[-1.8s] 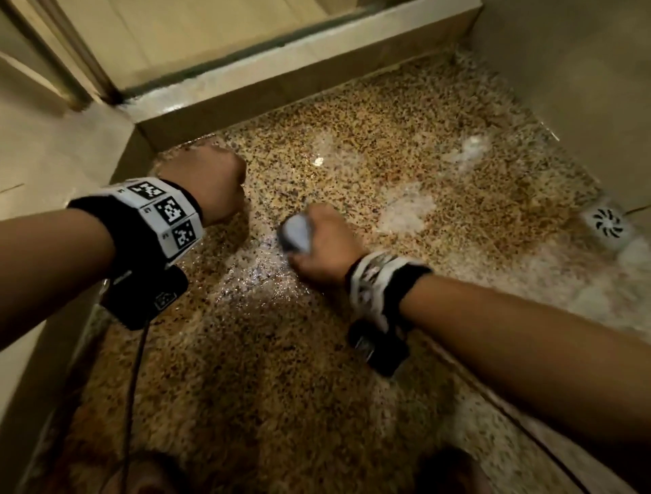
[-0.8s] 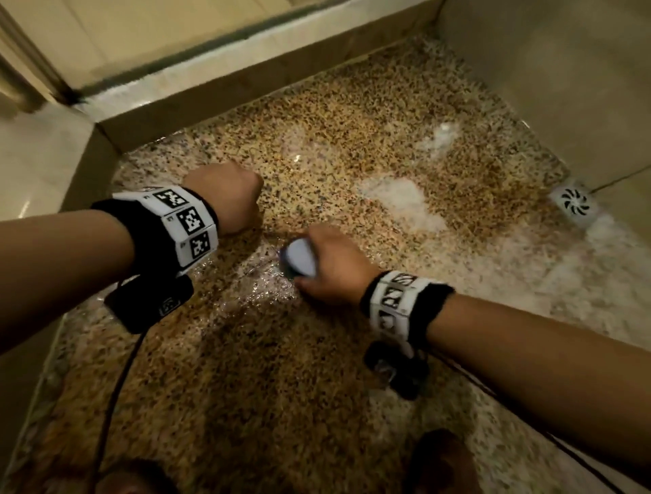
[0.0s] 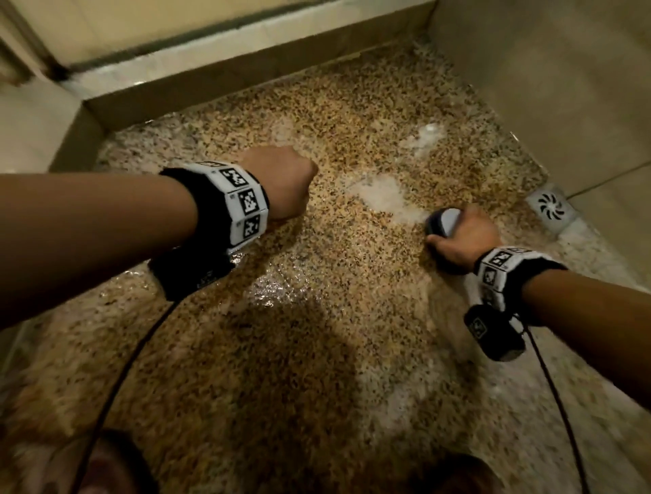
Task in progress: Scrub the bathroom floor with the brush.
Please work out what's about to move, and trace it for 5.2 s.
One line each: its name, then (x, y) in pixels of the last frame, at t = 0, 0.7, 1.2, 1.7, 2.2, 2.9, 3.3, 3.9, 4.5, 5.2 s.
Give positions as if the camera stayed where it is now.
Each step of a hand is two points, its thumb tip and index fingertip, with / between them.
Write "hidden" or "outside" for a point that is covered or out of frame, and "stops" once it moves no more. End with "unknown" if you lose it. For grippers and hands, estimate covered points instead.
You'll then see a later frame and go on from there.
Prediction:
blue-grey scrub brush: (448, 237) (419, 286) (492, 261) (404, 310) (502, 332) (425, 403) (473, 342) (444, 349) (489, 413) (536, 318)
left hand: (305, 186)/(295, 182) (377, 214)/(367, 204) (372, 210)/(362, 202) (390, 263)/(384, 249) (407, 320)/(391, 298) (416, 286)/(402, 269) (437, 296)/(425, 278) (410, 256)/(389, 246) (488, 274)/(470, 265) (465, 266)/(448, 256)
right hand: (424, 235)/(461, 217) (406, 292)/(431, 267) (471, 259)/(506, 249) (387, 314)/(416, 291) (484, 339)/(509, 316) (418, 422)/(420, 381) (457, 350)/(477, 324) (432, 374)/(443, 337) (487, 436)/(488, 391) (524, 328)/(552, 308)

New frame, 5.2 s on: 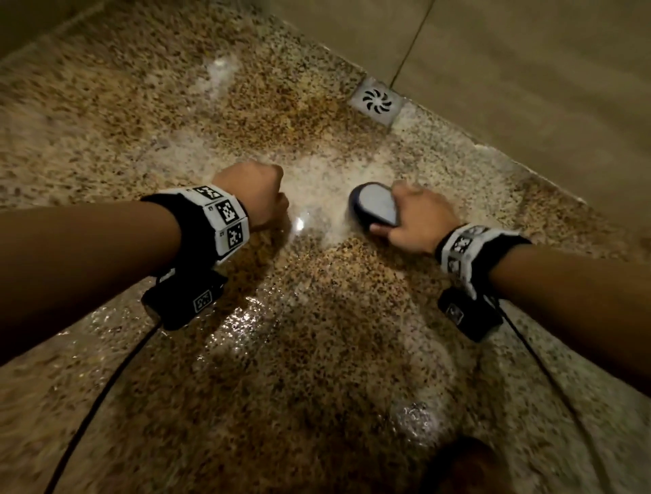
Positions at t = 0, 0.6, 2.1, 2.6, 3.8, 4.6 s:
blue-grey scrub brush: (380, 212) (296, 205) (197, 172) outside outside outside
left hand: (283, 190)/(265, 187) (202, 185)/(182, 183) outside outside outside outside
right hand: (372, 227)/(392, 196) (283, 215)/(310, 185) (171, 180)/(204, 132) outside outside/(0, 117) outside

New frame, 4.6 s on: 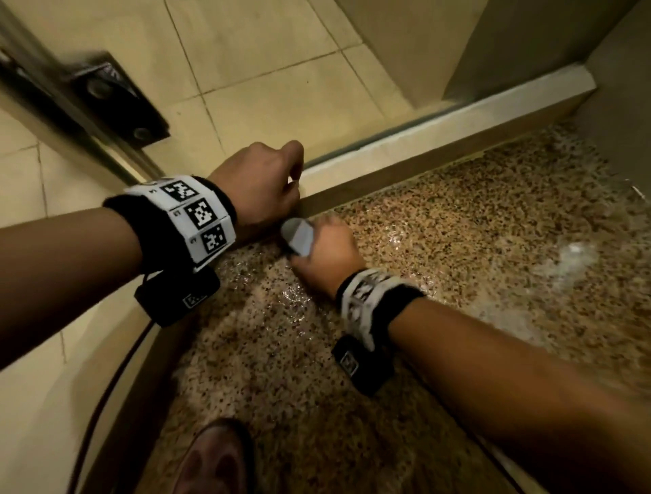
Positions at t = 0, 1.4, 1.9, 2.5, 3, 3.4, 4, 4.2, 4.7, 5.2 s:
blue-grey scrub brush: (304, 247) (240, 274) (209, 314) (271, 250) (246, 259) (322, 228) (297, 292) (402, 225) (436, 238) (476, 257)
left hand: (300, 182)/(297, 170) (317, 181)/(321, 170) (300, 173)/(303, 162) (300, 175)/(304, 163) (317, 168)/(320, 158) (300, 184)/(302, 175) (348, 195)/(349, 182) (344, 194)/(343, 183) (342, 203)/(341, 189) (351, 225)/(358, 210)
right hand: (298, 254)/(316, 228) (220, 282)/(242, 268) (204, 334)/(219, 306) (261, 259)/(281, 238) (231, 271)/(247, 241) (306, 237)/(334, 213) (289, 302)/(292, 268) (388, 233)/(412, 205) (420, 249)/(449, 217) (459, 259)/(497, 239)

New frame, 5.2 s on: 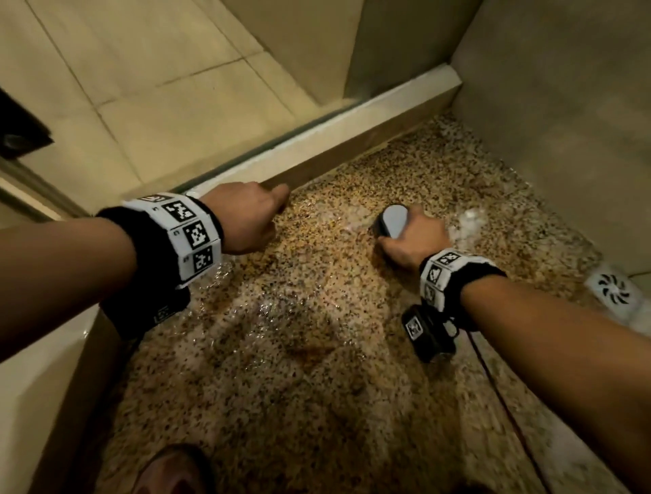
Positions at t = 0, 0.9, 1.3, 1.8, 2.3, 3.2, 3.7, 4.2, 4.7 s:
blue-grey scrub brush: (395, 232) (488, 296) (452, 300) (375, 271) (339, 236) (364, 193) (312, 199) (370, 224) (464, 263)
left hand: (276, 218)/(282, 204) (376, 231)/(385, 213) (386, 241)/(389, 223) (376, 236)/(373, 214) (330, 205)/(327, 183) (259, 158)/(248, 146) (294, 175)/(282, 159) (266, 162)/(257, 144) (294, 186)/(291, 168)
right hand: (381, 236)/(409, 214) (471, 301)/(505, 285) (432, 303)/(463, 288) (365, 278)/(394, 255) (329, 245)/(357, 219) (348, 192)/(378, 188) (298, 204)/(328, 187) (351, 224)/(384, 214) (445, 259)/(485, 255)

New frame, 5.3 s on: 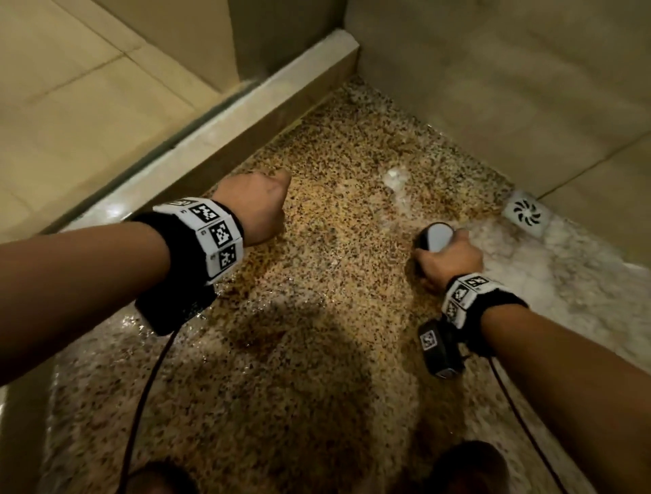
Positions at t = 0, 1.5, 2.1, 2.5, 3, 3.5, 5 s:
blue-grey scrub brush: (435, 249) (348, 153) (341, 159) (297, 135) (283, 151) (334, 127) (306, 136)
left hand: (278, 202)/(275, 184) (304, 112)/(302, 99) (339, 94)/(347, 68) (306, 79)/(311, 61) (291, 100)/(294, 96) (295, 86)/(300, 84) (293, 83)/(299, 80)
right hand: (411, 248)/(448, 238) (334, 142)/(360, 145) (332, 149)/(355, 139) (280, 113)/(302, 100) (279, 136)/(306, 132) (323, 132)/(349, 119) (298, 144)/(308, 125)

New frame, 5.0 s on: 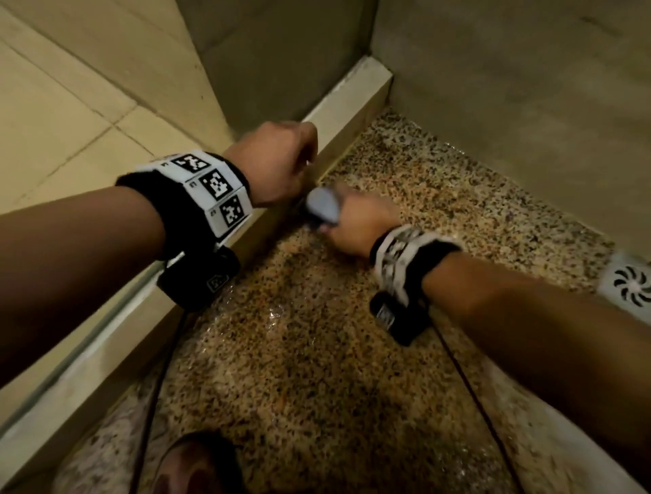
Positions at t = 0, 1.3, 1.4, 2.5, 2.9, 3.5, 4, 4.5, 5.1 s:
blue-grey scrub brush: (328, 211) (396, 243) (401, 251) (406, 270) (399, 246) (344, 235) (423, 251) (291, 226) (564, 342)
left hand: (305, 167)/(314, 158) (332, 230)/(349, 212) (346, 235)/(361, 216) (398, 226)/(402, 202) (368, 182)/(352, 162) (355, 184)/(340, 159) (324, 162)/(319, 151) (288, 187)/(278, 171) (421, 229)/(418, 218)
right hand: (318, 225)/(330, 193) (391, 253)/(405, 221) (396, 259)/(414, 228) (390, 278)/(423, 228) (389, 255)/(411, 207) (332, 245)/(363, 197) (407, 248)/(453, 220) (295, 217)/(319, 197) (541, 313)/(569, 307)

